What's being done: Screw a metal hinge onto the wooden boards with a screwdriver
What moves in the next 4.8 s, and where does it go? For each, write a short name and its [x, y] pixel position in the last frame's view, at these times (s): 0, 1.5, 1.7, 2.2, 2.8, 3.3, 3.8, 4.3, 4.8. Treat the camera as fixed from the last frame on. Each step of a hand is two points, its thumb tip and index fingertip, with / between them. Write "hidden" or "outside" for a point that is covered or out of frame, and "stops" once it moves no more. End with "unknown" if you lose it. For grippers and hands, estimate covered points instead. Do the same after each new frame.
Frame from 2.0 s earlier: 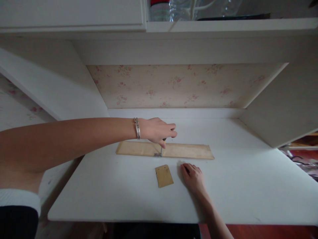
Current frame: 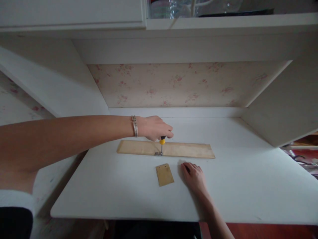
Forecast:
left hand: [162, 139]/[169, 138] [166, 140]/[169, 136] [162, 141]/[169, 139] [166, 140]/[168, 138] [163, 142]/[170, 137] [160, 139]/[167, 138] [167, 139]/[166, 134] [165, 142]/[169, 132] [162, 141]/[174, 134]

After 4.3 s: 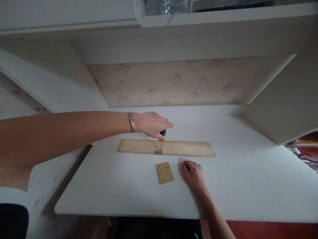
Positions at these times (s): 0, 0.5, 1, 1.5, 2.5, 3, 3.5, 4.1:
left hand: [163, 140]/[168, 131] [161, 139]/[172, 132] [163, 138]/[168, 133] [164, 137]/[169, 131] [164, 140]/[170, 134] [161, 140]/[168, 135] [160, 137]/[164, 135] [165, 130]/[159, 128]

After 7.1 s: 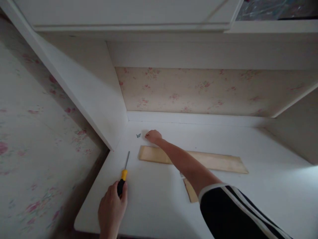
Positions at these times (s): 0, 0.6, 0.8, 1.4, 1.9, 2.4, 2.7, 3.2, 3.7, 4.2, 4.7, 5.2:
yellow and black screwdriver: [124, 175] [125, 175] [126, 174] [125, 175] [125, 174] [124, 174] [125, 174] [125, 173] [125, 173] [126, 172] [125, 173] [127, 150]
metal hinge: hidden [185, 174] [184, 174] [168, 153] [158, 140] [149, 138] [145, 137] stops
long wooden board: [192, 160] [192, 160] [192, 160] [192, 160] [192, 160] [192, 160] [192, 160] [193, 159] [182, 137] [167, 125] [163, 124] [164, 124]
left hand: [125, 185]/[118, 182] [127, 185]/[120, 182] [127, 185]/[120, 182] [126, 185]/[120, 182] [125, 184]/[119, 182] [125, 183]/[120, 181] [125, 183]/[119, 181] [125, 183]/[120, 181] [125, 183]/[120, 181] [125, 182]/[120, 180] [126, 182]/[120, 180] [127, 156]/[123, 156]
right hand: [145, 137]/[148, 136] [191, 176]/[193, 178] [183, 175]/[188, 170] [192, 173]/[185, 169] [160, 138]/[160, 139] unknown

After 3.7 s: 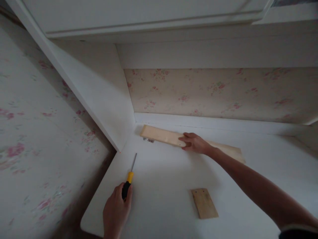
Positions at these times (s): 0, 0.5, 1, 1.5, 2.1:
yellow and black screwdriver: [130, 177] [131, 176] [130, 177] [133, 153] [136, 141]
long wooden board: [191, 143] [175, 129] [171, 128] stops
small wooden board: [205, 203] [205, 203] [205, 203] [205, 203] [169, 145]
left hand: [130, 188]/[125, 185] [130, 187]/[125, 184] [130, 187]/[125, 184] [133, 159]/[128, 159] [137, 146]/[133, 147]
right hand: [183, 148]/[179, 139] [165, 134]/[163, 128] [163, 133]/[161, 130] [220, 222]/[202, 184] [170, 152]/[171, 144]

